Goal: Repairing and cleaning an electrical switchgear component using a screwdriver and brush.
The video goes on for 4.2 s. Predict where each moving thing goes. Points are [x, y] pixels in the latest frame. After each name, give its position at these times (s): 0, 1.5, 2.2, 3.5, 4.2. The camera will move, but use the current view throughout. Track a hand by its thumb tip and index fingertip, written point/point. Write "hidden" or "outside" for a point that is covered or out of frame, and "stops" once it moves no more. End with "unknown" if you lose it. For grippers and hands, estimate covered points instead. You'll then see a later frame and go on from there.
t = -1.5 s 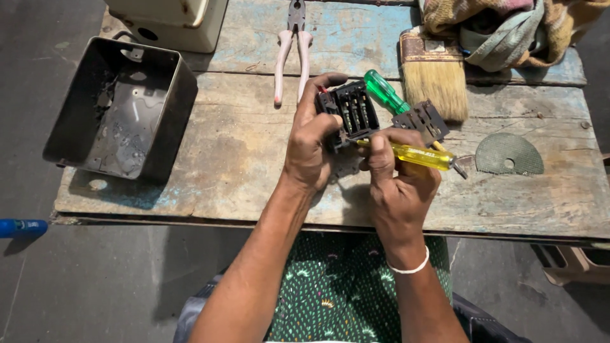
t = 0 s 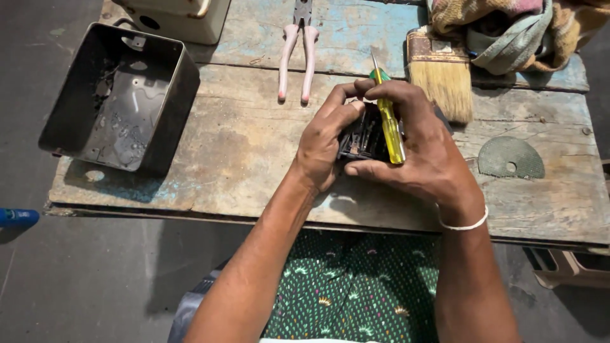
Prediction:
black switchgear relay block: [364, 131] [385, 151] [388, 151] [390, 156] [376, 129]
yellow-handled screwdriver: [387, 112] [423, 104] [429, 109] [432, 110] [432, 93]
small red plastic piece: hidden [384, 116] hidden hidden [387, 93]
left hand: [358, 103]/[371, 89] [384, 133]/[376, 67] [384, 136]/[374, 66] [390, 137]/[388, 69] [369, 93]/[377, 93]
right hand: [348, 175]/[373, 92] [396, 116]/[404, 90] [393, 118]/[408, 97] [397, 116]/[413, 98] [399, 90]/[416, 76]

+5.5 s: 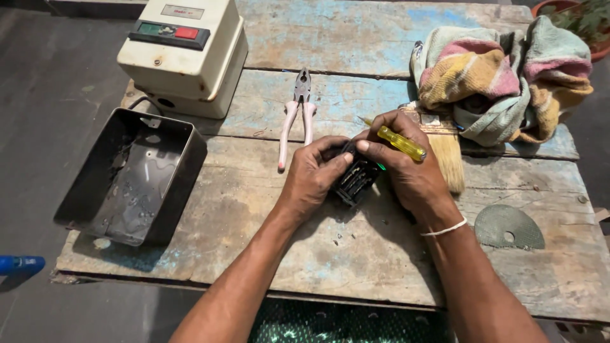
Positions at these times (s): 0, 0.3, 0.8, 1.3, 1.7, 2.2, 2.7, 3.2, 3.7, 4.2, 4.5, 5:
yellow-handled screwdriver: [392, 137] [391, 141] [391, 142] [392, 140] [393, 144] [391, 141] [394, 142] [390, 142] [390, 143] [392, 142] [392, 142] [389, 150]
right hand: [362, 146]/[372, 132] [363, 150]/[372, 135] [362, 149]/[372, 133] [365, 146]/[372, 132] [363, 151]/[374, 136] [363, 148]/[371, 132] [369, 148]/[375, 133] [363, 150]/[371, 135] [363, 150]/[370, 134] [360, 152]/[371, 137] [358, 153]/[371, 139] [361, 162]/[369, 147]

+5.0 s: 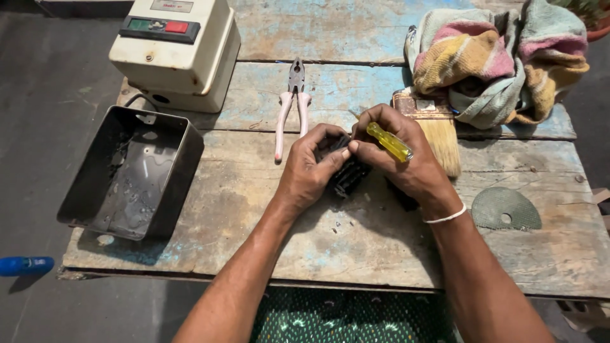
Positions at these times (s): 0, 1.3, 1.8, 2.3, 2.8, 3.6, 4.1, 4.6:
right hand: [353, 148]/[360, 133] [349, 146]/[356, 131] [352, 144]/[355, 129] [356, 139]/[357, 125] [357, 139]/[358, 124] [353, 143]/[359, 127] [357, 134]/[360, 122] [363, 128]/[361, 118]

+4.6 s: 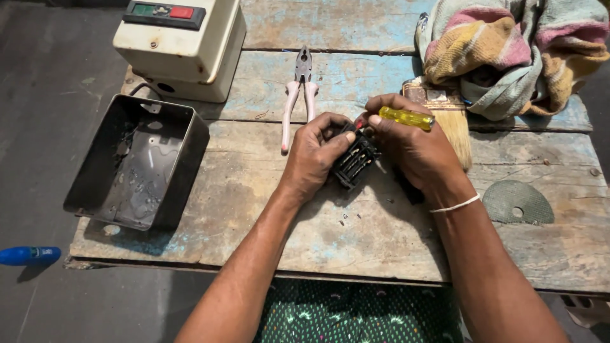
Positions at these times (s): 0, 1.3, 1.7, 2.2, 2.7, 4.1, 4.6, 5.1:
yellow-handled screwdriver: [396, 115] [408, 105] [407, 108] [406, 108] [405, 109] [389, 115] [387, 115] [450, 109]
small red plastic piece: [359, 123] [350, 117] [350, 118] [348, 118] [347, 118] hidden [338, 129] [341, 131]
left hand: [352, 137]/[354, 129] [346, 137]/[351, 115] [347, 137]/[351, 116] [346, 130]/[351, 120] [346, 131]/[351, 119] [336, 130]/[340, 125] [327, 125]/[331, 119] [375, 160]/[376, 155]
right hand: [372, 119]/[370, 108] [386, 100]/[373, 112] [381, 103]/[373, 112] [380, 108]/[373, 112] [381, 108]/[373, 112] [368, 118]/[363, 119] [365, 117]/[362, 116] [442, 105]/[444, 138]

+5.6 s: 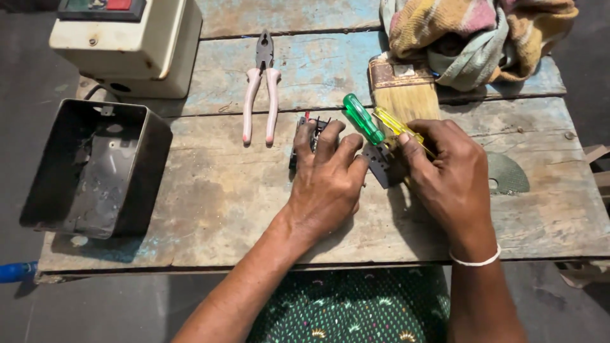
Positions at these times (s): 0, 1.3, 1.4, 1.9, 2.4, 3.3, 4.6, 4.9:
black switchgear relay block: [311, 146] [322, 142] [321, 142] [320, 150] [317, 150] [323, 149] [314, 149] [317, 154]
yellow-handled screwdriver: [405, 135] [388, 96] [383, 86] [345, 102] [339, 106] [341, 108] [376, 105] [375, 106]
small red plastic piece: [307, 116] [308, 118] [310, 116] hidden hidden hidden [347, 104] [346, 109]
left hand: [354, 171]/[362, 156] [343, 167]/[293, 116] [341, 164]/[295, 114] [327, 177]/[305, 109] [331, 172]/[307, 114] [328, 169]/[311, 119] [326, 171]/[307, 114] [327, 175]/[310, 119]
right hand: [406, 136]/[412, 126] [379, 92]/[376, 92] [369, 82]/[368, 87] [321, 112]/[324, 119] [319, 114]/[316, 118] [326, 116]/[343, 123] [358, 88]/[354, 106] [355, 96]/[349, 103]

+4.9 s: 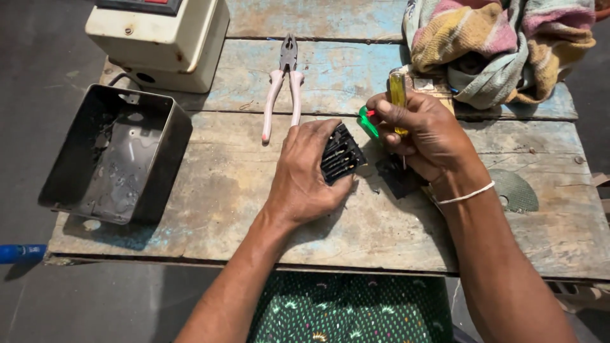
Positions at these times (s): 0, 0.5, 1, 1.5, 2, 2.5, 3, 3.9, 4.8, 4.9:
black switchgear relay block: [339, 154] [339, 158] [339, 160] [335, 166] stops
yellow-handled screwdriver: [399, 112] [398, 116] [394, 118] [377, 128] stops
small red plastic piece: [371, 113] [366, 117] [358, 121] [341, 136] stops
left hand: [347, 176]/[336, 120] [346, 181]/[331, 127] [348, 168]/[332, 122] [333, 145]/[335, 136] stops
right hand: [382, 101]/[374, 108] [377, 110]/[372, 108] [369, 118]/[366, 109] [355, 129]/[349, 126] [358, 132]/[350, 126] [358, 132]/[351, 127] [357, 133]/[351, 129] [355, 135]/[352, 130] stops

